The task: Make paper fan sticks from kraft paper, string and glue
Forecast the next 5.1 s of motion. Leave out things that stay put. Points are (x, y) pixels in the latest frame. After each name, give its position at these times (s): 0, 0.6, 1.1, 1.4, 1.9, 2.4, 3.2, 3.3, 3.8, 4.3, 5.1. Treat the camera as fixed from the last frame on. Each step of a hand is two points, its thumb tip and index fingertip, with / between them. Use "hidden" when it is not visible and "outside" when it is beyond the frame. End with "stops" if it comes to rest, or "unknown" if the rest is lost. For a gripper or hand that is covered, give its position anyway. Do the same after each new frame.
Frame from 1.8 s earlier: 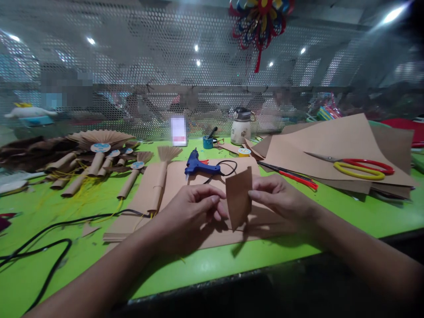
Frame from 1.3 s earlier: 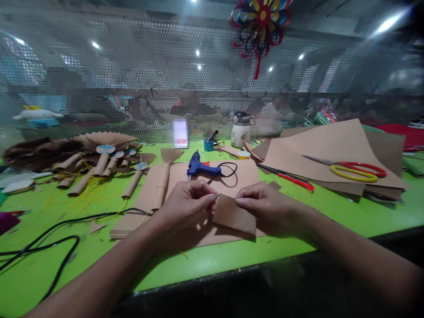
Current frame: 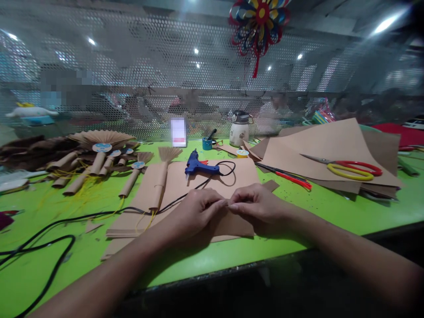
small folded kraft paper piece: (231, 221) (226, 221) (227, 222) (226, 222) (226, 221) (227, 223) (226, 208) (226, 210) (228, 210) (228, 209) (232, 210)
left hand: (226, 204)/(229, 213) (220, 207)/(216, 212) (217, 209)/(214, 215) (214, 209)/(215, 215) (212, 213)/(210, 220) (218, 216)/(215, 222) (221, 199)/(212, 214) (223, 204)/(213, 219) (230, 206)/(219, 222) (221, 209)/(211, 222) (220, 203)/(217, 217)
right hand: (230, 207)/(232, 212) (230, 208)/(232, 211) (231, 208)/(233, 212) (236, 208)/(237, 214) (243, 213)/(240, 215) (237, 218)/(239, 222) (239, 209)/(240, 215) (239, 208)/(242, 216) (235, 205)/(235, 211) (237, 205)/(245, 212) (242, 193)/(251, 205)

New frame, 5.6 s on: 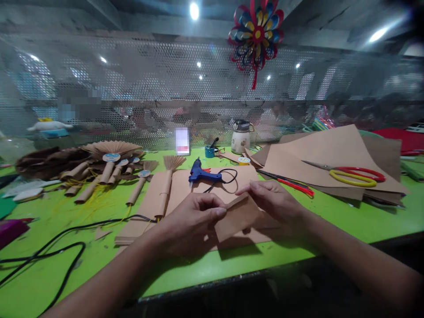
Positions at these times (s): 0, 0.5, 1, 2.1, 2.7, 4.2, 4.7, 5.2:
small folded kraft paper piece: (237, 217) (237, 219) (237, 226) (231, 227) stops
left hand: (229, 213)/(226, 217) (237, 213)/(242, 216) (231, 218)/(234, 225) (224, 216)/(220, 223) (227, 216)/(227, 223) (221, 225)/(222, 235) (227, 224)/(217, 235) (223, 223)/(219, 224)
right hand: (250, 189)/(237, 197) (243, 211)/(241, 218) (238, 216)/(237, 222) (234, 218)/(233, 220) (234, 218)/(238, 219) (247, 225)/(246, 228) (248, 230)/(248, 237) (242, 217)/(247, 225)

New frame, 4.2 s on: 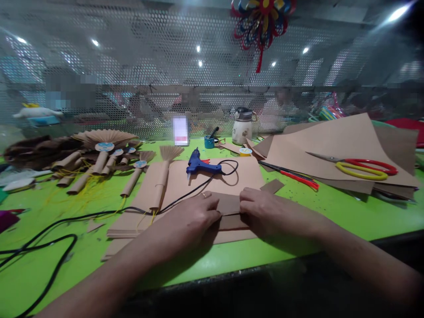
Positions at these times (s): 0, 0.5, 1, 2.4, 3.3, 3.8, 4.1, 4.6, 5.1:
left hand: (219, 219)/(220, 230) (225, 218)/(215, 229) (222, 216)/(217, 218) (225, 212)/(213, 224) (231, 209)/(230, 219) (229, 212)/(222, 227) (229, 212)/(224, 223) (227, 213)/(223, 220) (228, 207)/(223, 215)
right hand: (247, 219)/(246, 222) (248, 224)/(247, 231) (242, 211)/(247, 219) (247, 197)/(253, 212) (241, 213)/(242, 220) (236, 208)/(238, 215) (233, 210)/(238, 217) (231, 214)/(234, 218) (234, 209)/(235, 213)

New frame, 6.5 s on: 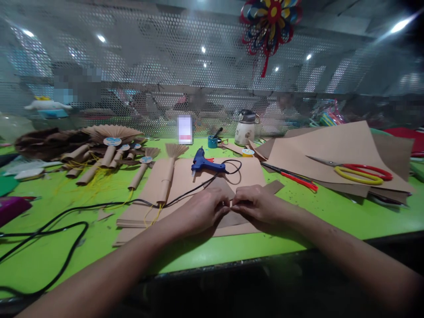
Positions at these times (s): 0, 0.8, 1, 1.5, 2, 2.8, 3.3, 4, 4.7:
small folded kraft paper piece: (231, 217) (232, 218) (232, 217) (234, 216) (235, 218) (230, 216) (232, 216) (235, 219) (240, 220)
left hand: (230, 208)/(227, 213) (226, 208)/(224, 214) (223, 209)/(222, 215) (218, 214)/(221, 219) (227, 219)/(225, 223) (237, 204)/(220, 221) (233, 210)/(228, 222) (237, 214)/(222, 226) (227, 214)/(216, 222)
right hand: (233, 208)/(236, 212) (240, 208)/(242, 215) (243, 209)/(245, 215) (252, 213)/(251, 216) (248, 217)/(249, 223) (246, 207)/(245, 215) (239, 207)/(236, 210) (240, 214)/(237, 217) (243, 214)/(242, 221)

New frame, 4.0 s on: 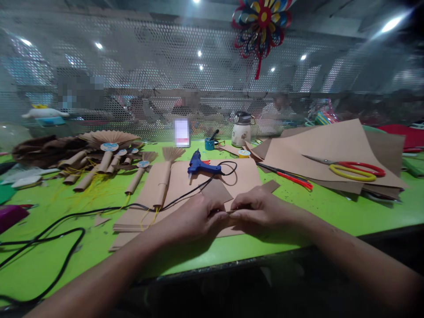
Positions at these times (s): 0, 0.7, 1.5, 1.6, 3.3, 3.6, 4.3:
small folded kraft paper piece: (230, 220) (236, 222) (237, 212) (244, 222) (229, 215) stops
left hand: (232, 215)/(218, 228) (222, 216)/(212, 224) (226, 209)/(219, 217) (232, 215)/(223, 223) (232, 210)/(229, 216) (229, 211)/(223, 220) (219, 213)/(220, 218)
right hand: (235, 215)/(233, 219) (238, 215)/(238, 222) (251, 209)/(234, 198) (251, 225)/(236, 214) (231, 210)/(233, 216) (236, 214)/(238, 218) (245, 214)/(244, 218)

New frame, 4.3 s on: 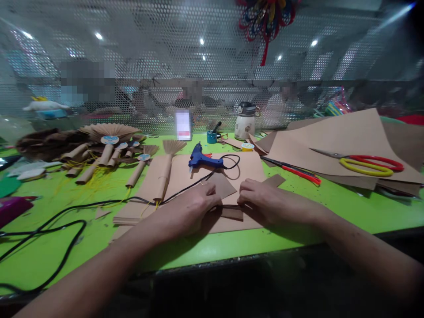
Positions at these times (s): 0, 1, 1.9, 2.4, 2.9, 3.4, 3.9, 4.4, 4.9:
small folded kraft paper piece: (232, 213) (234, 199) (232, 200) (234, 202) (233, 208) (232, 207) (235, 203) (235, 201) (239, 194)
right hand: (248, 209)/(246, 213) (237, 210)/(230, 200) (239, 196)/(243, 207) (238, 198)/(244, 208) (237, 206)/(236, 211) (239, 202)/(239, 208) (243, 202)/(244, 205) (244, 198)/(242, 199) (263, 174)/(249, 181)

